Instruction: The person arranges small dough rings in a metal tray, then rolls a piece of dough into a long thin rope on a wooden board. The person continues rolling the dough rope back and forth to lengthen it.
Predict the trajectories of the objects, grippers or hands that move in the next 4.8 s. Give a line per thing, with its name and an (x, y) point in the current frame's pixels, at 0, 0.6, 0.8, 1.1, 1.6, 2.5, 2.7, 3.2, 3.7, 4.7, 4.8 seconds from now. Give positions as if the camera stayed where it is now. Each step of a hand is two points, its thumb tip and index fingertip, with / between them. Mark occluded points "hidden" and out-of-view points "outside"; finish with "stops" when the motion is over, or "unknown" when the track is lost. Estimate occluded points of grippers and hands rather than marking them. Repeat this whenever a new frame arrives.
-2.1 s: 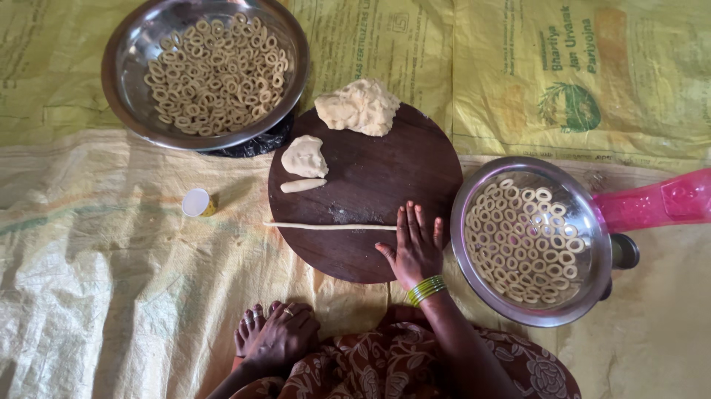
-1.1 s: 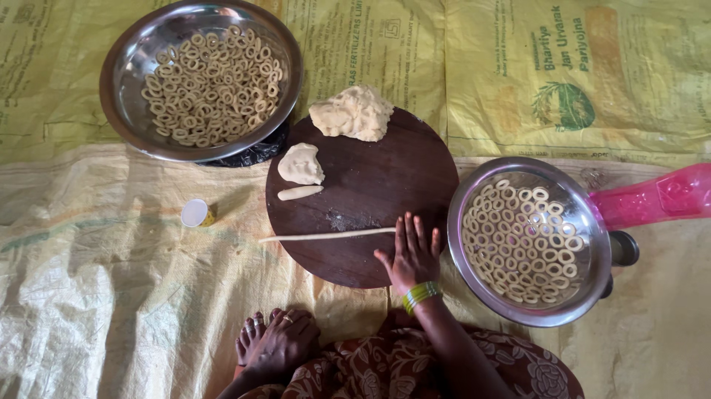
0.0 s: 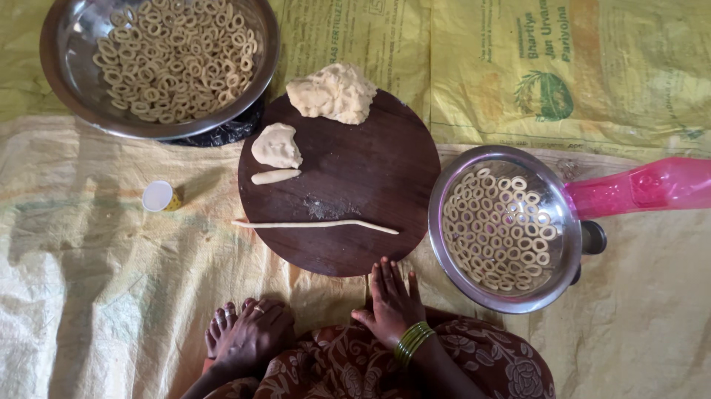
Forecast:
right hand: (354, 305)/(380, 257) (357, 266)/(385, 229) (356, 262)/(386, 226) (358, 266)/(386, 229) (360, 264)/(390, 228) (350, 292)/(378, 247) (353, 251)/(383, 215) (356, 250)/(384, 215) (353, 263)/(380, 227) (347, 277)/(370, 236) (348, 265)/(370, 226)

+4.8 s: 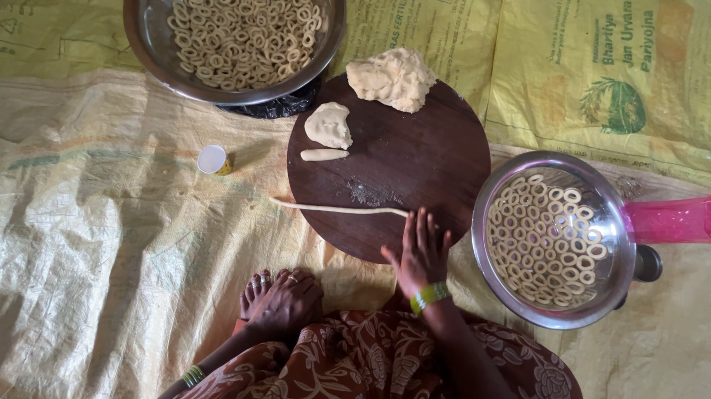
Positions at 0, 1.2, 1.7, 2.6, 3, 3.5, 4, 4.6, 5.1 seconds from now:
long thin dough rope: (355, 211) (366, 189) (359, 193) (351, 204) (349, 194) (341, 205) (343, 204) (341, 205) (341, 194)
left hand: (304, 302)/(318, 284) (315, 306)/(316, 294) (313, 306)/(331, 291) (315, 307)/(332, 293) (318, 309)/(326, 296) stops
right hand: (385, 246)/(414, 211) (369, 223)/(395, 184) (356, 219)/(380, 179) (333, 241)/(364, 200) (330, 217)/(362, 180) (316, 249)/(342, 202) (315, 254)/(335, 206) (305, 252)/(328, 205) (299, 232)/(319, 185)

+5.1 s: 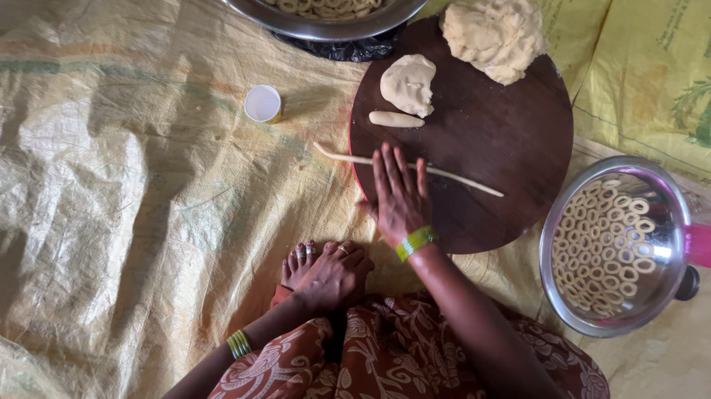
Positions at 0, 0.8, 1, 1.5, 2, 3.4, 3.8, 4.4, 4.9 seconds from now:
long thin dough rope: (407, 166) (404, 182) (405, 184) (407, 202) (409, 195) (412, 202) (407, 198) stops
left hand: (361, 283)/(370, 267) (366, 284)/(369, 266) (364, 283)/(370, 265) (358, 283)/(366, 260) (355, 284)/(359, 261) (334, 260)/(345, 243) (340, 260)/(352, 244) (345, 263)/(357, 250) (336, 254)/(343, 235)
right hand: (355, 203)/(381, 152) (409, 235)/(443, 194) (405, 201)/(440, 159) (430, 244)/(473, 205) (438, 230)/(476, 195) (440, 255)/(476, 216) (438, 247)/(477, 211) (435, 249)/(469, 211) (438, 258)/(471, 219)

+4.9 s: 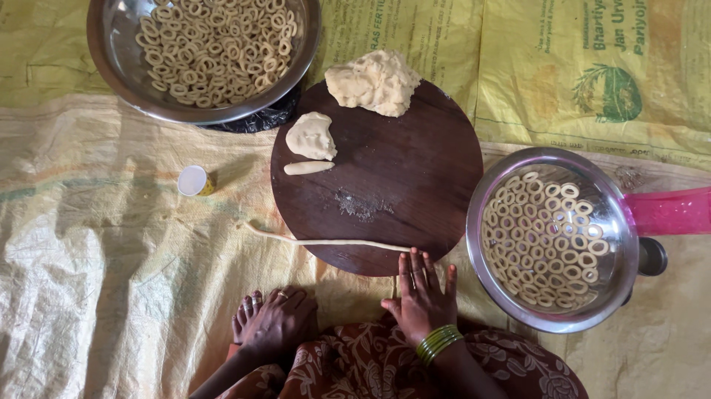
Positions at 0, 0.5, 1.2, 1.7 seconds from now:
right hand: (383, 295)/(407, 249) (379, 282)/(404, 237) (364, 301)/(384, 251) (358, 305)/(373, 251)

